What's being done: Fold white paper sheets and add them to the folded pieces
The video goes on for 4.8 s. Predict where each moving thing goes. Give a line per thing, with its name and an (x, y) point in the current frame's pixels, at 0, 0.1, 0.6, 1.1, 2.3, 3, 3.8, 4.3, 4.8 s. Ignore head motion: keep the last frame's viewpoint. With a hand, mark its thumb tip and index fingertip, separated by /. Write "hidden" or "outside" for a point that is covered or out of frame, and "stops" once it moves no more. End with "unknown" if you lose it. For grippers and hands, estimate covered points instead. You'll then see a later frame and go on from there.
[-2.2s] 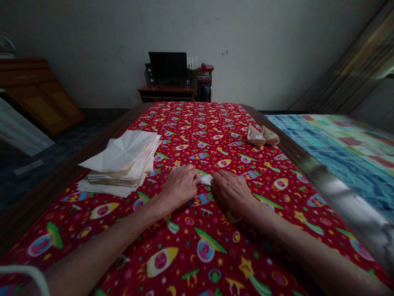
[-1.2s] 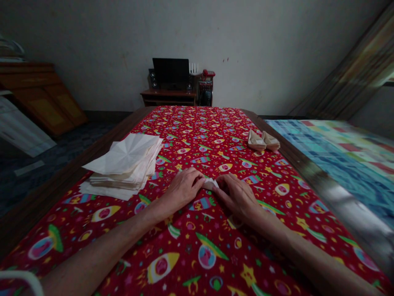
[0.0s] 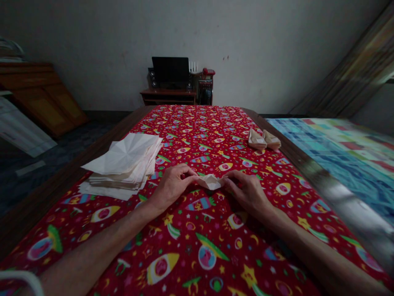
left hand: (198, 176)/(197, 179) (196, 174)/(194, 177) (194, 174)/(192, 176) (197, 180)/(196, 183) (210, 208)/(215, 199) (190, 200)/(199, 189) (196, 176)/(196, 165) (195, 179)/(197, 172) (199, 185)/(205, 180)
right hand: (225, 180)/(223, 183) (227, 178)/(225, 180) (228, 175)/(229, 179) (220, 182)/(221, 175) (211, 210)/(204, 187) (227, 207)/(219, 193) (221, 184)/(222, 188) (223, 185)/(220, 188) (222, 187)/(216, 181)

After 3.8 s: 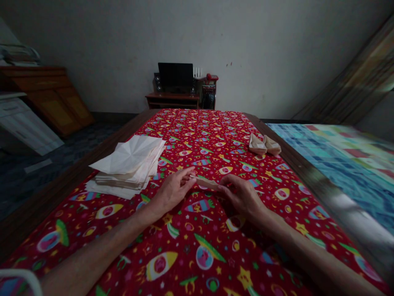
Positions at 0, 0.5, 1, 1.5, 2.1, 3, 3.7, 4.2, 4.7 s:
folded white paper piece: (206, 183) (206, 181) (210, 185) (210, 189) (208, 196) (210, 201) (209, 194) (212, 194) (263, 126)
left hand: (196, 178)/(197, 168) (196, 181)/(197, 174) (199, 187)/(205, 183) (204, 188)/(208, 180) (206, 190)/(207, 196) (210, 196)/(216, 199) (206, 187)/(206, 197) (204, 187)/(209, 182) (202, 189)/(207, 184)
right hand: (221, 187)/(221, 191) (222, 188)/(219, 191) (222, 190)/(216, 184) (220, 195)/(217, 194) (214, 193)/(214, 200) (216, 197)/(214, 201) (217, 198)/(210, 191) (219, 192)/(214, 193) (266, 132)/(265, 133)

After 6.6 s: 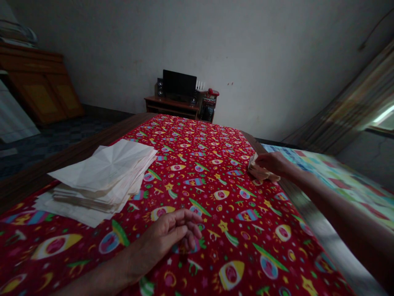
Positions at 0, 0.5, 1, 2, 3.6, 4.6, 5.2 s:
creased white paper sheet: (110, 164) (110, 164) (110, 164) (110, 164) (112, 164) (160, 185) (196, 217)
left hand: (191, 226)/(200, 223) (191, 228)/(199, 224) (191, 227)/(199, 224) (193, 230)/(200, 226) (103, 189)/(110, 174) (165, 219)/(159, 223) (176, 269)/(191, 218)
right hand: (262, 162)/(259, 165) (255, 164)/(258, 168) (251, 167)/(252, 164) (251, 159)/(253, 155) (221, 216)/(227, 226) (221, 220)/(218, 210) (225, 234)/(212, 233)

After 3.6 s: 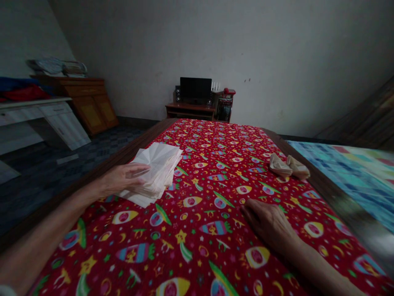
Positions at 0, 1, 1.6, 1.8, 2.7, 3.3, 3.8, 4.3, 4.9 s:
creased white paper sheet: (153, 161) (191, 177) (222, 205) (221, 206) (228, 204) (226, 199) stops
left hand: (149, 179)/(150, 170) (197, 204)/(192, 207) (208, 244)/(217, 206) (197, 222)/(207, 208) (207, 218)/(212, 220) (209, 197)/(204, 202) (216, 213)/(227, 195) (223, 226)/(235, 208) (223, 225)/(234, 208)
right hand: (244, 208)/(251, 217) (245, 211)/(241, 202) (249, 221)/(236, 220) (248, 222)/(237, 219) (255, 223)/(247, 226) (246, 207)/(255, 221) (246, 209)/(253, 221) (246, 205)/(252, 217) (246, 206)/(252, 218)

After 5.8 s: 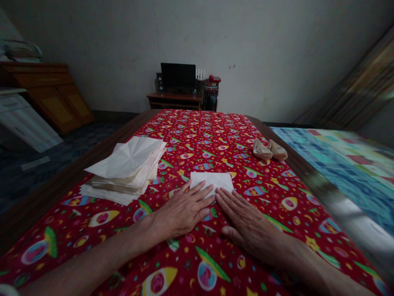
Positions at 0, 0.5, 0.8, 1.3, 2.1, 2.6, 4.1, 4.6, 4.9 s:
left hand: (209, 212)/(217, 198) (189, 214)/(202, 200) (209, 213)/(210, 194) (209, 199)/(208, 180) (204, 205)/(213, 191) (204, 205)/(213, 191) (201, 210)/(211, 199) (186, 209)/(196, 200) (190, 202)/(200, 198)
right hand: (223, 230)/(217, 197) (234, 229)/(226, 202) (221, 215)/(214, 197) (228, 194)/(224, 179) (232, 188)/(237, 201) (234, 191)/(240, 203) (237, 226)/(230, 204) (240, 222)/(230, 204) (230, 209)/(220, 204)

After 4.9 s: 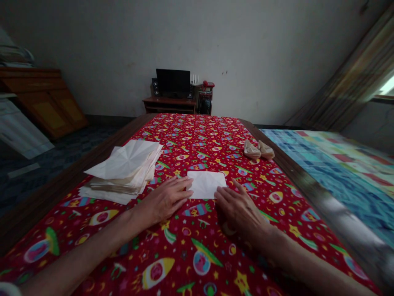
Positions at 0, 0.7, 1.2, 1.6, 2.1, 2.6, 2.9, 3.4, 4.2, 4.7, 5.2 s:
creased white paper sheet: (206, 184) (208, 183) (199, 189) (202, 194) (202, 187) stops
left hand: (186, 199)/(196, 196) (193, 198)/(197, 193) (188, 189)/(196, 185) (189, 201)/(197, 201) (190, 197)/(192, 198) (191, 187)/(184, 195) (190, 185)/(189, 181) (203, 203)/(212, 191) (203, 204)/(212, 193) (198, 207)/(204, 191) (197, 195)/(201, 181)
right hand: (223, 204)/(214, 200) (211, 202)/(205, 202) (210, 201)/(201, 195) (220, 201)/(212, 197) (219, 199)/(217, 202) (216, 189)/(220, 197) (216, 189)/(220, 197) (215, 191)/(219, 195) (215, 194)/(214, 196) (212, 218)/(207, 192) (209, 197)/(208, 180)

